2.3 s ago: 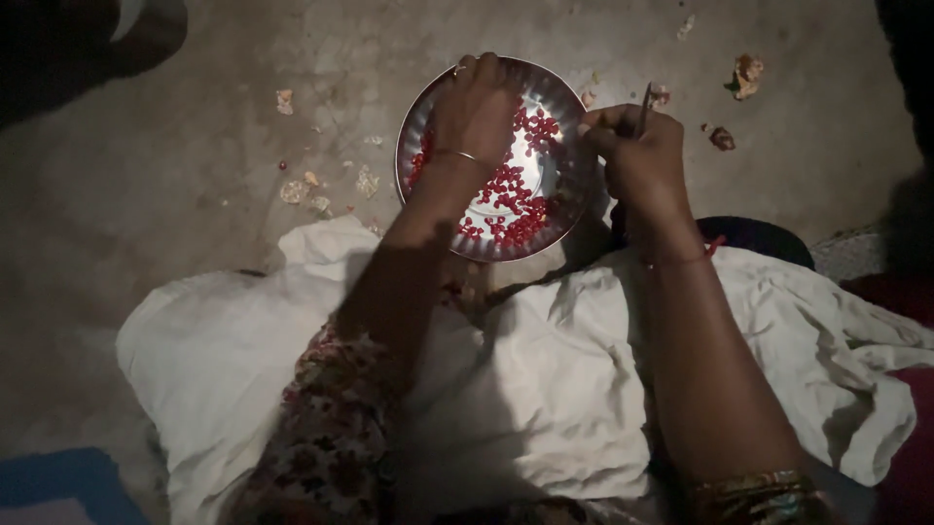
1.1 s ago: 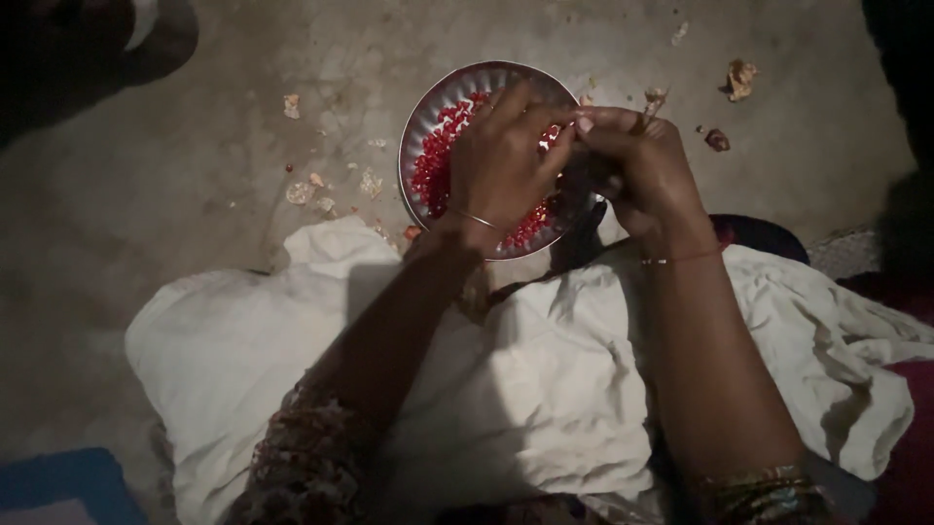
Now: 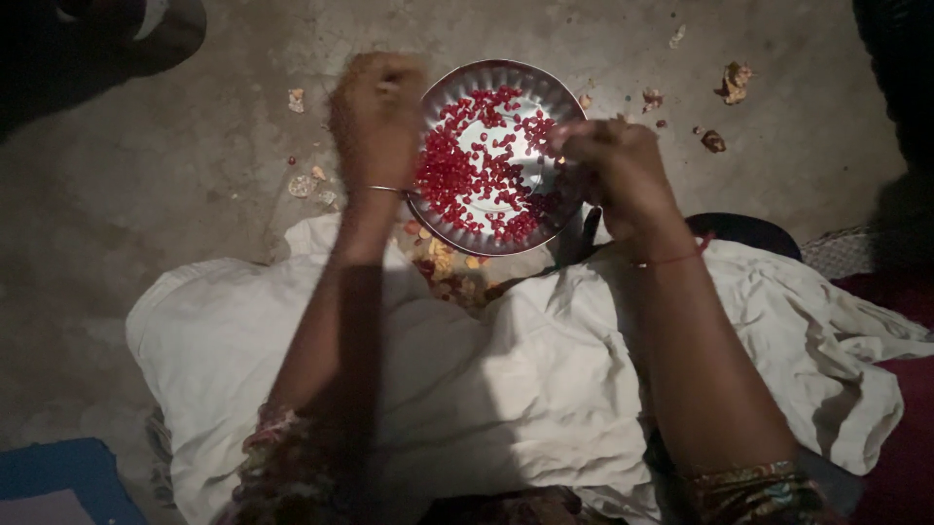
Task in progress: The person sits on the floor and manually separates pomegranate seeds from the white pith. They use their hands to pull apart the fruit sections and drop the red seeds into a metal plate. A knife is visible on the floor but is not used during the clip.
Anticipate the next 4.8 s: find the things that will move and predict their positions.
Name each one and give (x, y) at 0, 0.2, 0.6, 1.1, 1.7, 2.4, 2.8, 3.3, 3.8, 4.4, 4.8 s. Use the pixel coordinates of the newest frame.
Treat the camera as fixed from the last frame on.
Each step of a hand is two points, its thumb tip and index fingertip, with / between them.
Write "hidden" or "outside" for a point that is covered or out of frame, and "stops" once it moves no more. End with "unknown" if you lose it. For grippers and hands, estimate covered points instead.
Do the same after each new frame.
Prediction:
small knife: (617, 127) (595, 132) (675, 112) (701, 104) (695, 104) (687, 109) (686, 109) (685, 107) (624, 123) (606, 131) (658, 105)
pile of red pomegranate seeds: (476, 165) (476, 165) (476, 165) (514, 185) (456, 163) (449, 157) (466, 166) (477, 176) stops
left hand: (417, 72)/(418, 77) (343, 77)/(332, 84) (416, 111)/(425, 74) (507, 179)/(537, 168) (510, 211)/(525, 201) (494, 203)/(511, 194) (509, 222)/(517, 224) (517, 257)/(531, 250) (534, 167)/(529, 149) (530, 163)/(531, 149) (462, 130)/(467, 115)
right hand: (566, 146)/(559, 136) (550, 162)/(542, 152) (615, 115)/(608, 108) (638, 93)/(634, 99) (633, 98)/(627, 102) (627, 96)/(623, 105) (627, 97)/(622, 106) (626, 98)/(620, 105) (563, 142)/(560, 155) (547, 156)/(543, 162) (619, 119)/(602, 117)

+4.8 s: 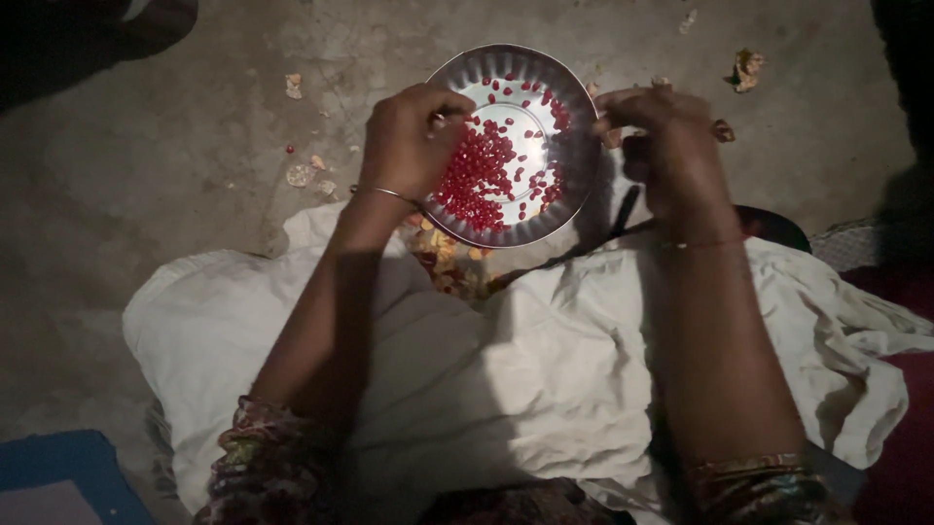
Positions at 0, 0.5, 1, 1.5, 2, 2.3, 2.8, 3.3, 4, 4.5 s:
small knife: (660, 93) (780, 99) (792, 92) (788, 101) (775, 97) (764, 97) (761, 93) (753, 95) (752, 98) (745, 100)
pile of red pomegranate seeds: (479, 169) (479, 169) (479, 169) (516, 183) (466, 169) (520, 184) (460, 163) (497, 179) stops
left hand: (461, 120)/(466, 105) (413, 94)/(402, 96) (410, 123)/(411, 96) (485, 157)/(505, 142) (577, 194)/(579, 177) (490, 164)/(494, 165) (574, 179)/(573, 156) (469, 130)/(483, 114) (457, 158)/(475, 151) (448, 163)/(462, 157)
right hand: (619, 108)/(603, 107) (715, 82)/(729, 74) (713, 83)/(734, 73) (745, 63)/(730, 88) (724, 69)/(716, 82) (716, 68)/(709, 91) (712, 68)/(705, 83) (704, 69)/(701, 91) (698, 73)/(694, 91) (693, 80)/(685, 90)

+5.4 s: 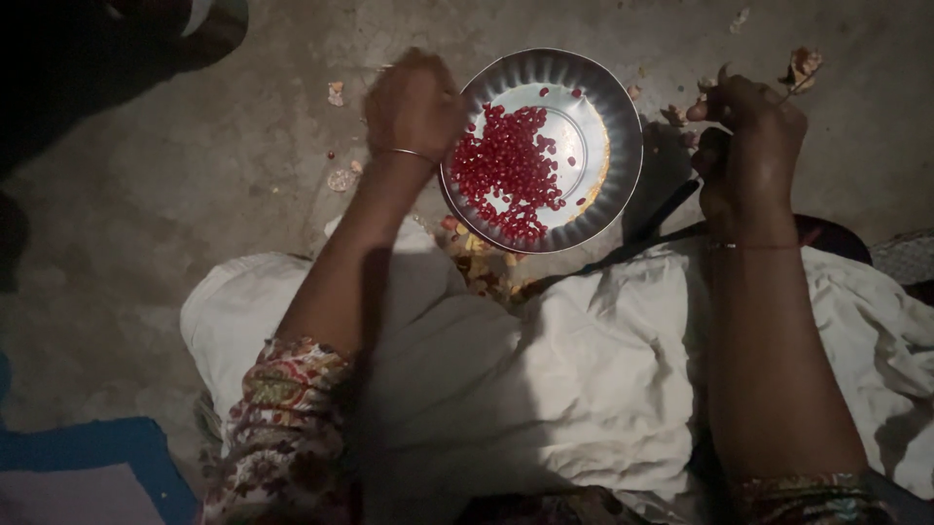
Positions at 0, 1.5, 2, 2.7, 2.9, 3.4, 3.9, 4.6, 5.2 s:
small knife: (784, 98) (780, 99) (779, 98) (778, 98) (777, 97) (777, 94) (776, 94) (770, 101) (762, 103)
pile of red pomegranate seeds: (509, 168) (509, 168) (509, 168) (520, 153) (527, 172) stops
left hand: (448, 93)/(442, 90) (501, 185)/(497, 179) (495, 170)/(493, 167) (526, 236)/(525, 232) (483, 205)/(487, 205) (494, 119)/(502, 110) (510, 111)/(508, 107) (376, 94)/(377, 94) (508, 221)/(477, 148)
right hand: (728, 83)/(718, 89) (726, 74)/(713, 90) (721, 80)/(709, 90) (722, 75)/(713, 91) (720, 80)/(712, 95) (717, 75)/(711, 98) (715, 78)/(711, 94) (712, 87)/(705, 106) (701, 95)/(697, 109)

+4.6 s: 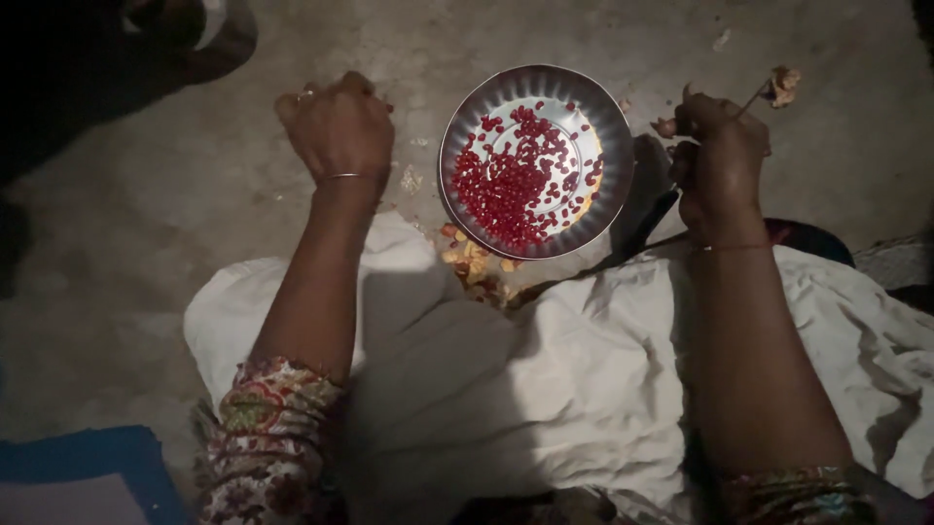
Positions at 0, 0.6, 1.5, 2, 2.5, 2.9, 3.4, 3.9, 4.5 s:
small knife: (746, 106) (739, 108) (738, 108) (726, 107) (709, 104) (703, 108) (697, 117) (691, 126) (683, 132)
pile of red pomegranate seeds: (518, 176) (521, 174) (536, 162) (540, 165) (530, 146) (545, 165) (548, 166) (533, 156) (543, 174)
left hand: (369, 101)/(370, 101) (499, 223)/(468, 153) (487, 212)/(524, 191) (500, 193)/(541, 138) (532, 200)/(547, 185) (504, 176)/(516, 156) (500, 187)/(513, 173) (541, 235)/(561, 224) (510, 202)/(530, 166)
right hand: (691, 93)/(685, 111) (681, 101)/(678, 115) (681, 94)/(676, 112) (686, 105)/(692, 114) (686, 105)/(682, 114) (672, 117)/(695, 100) (667, 123)/(691, 105) (669, 130)/(689, 114) (679, 121)/(699, 105)

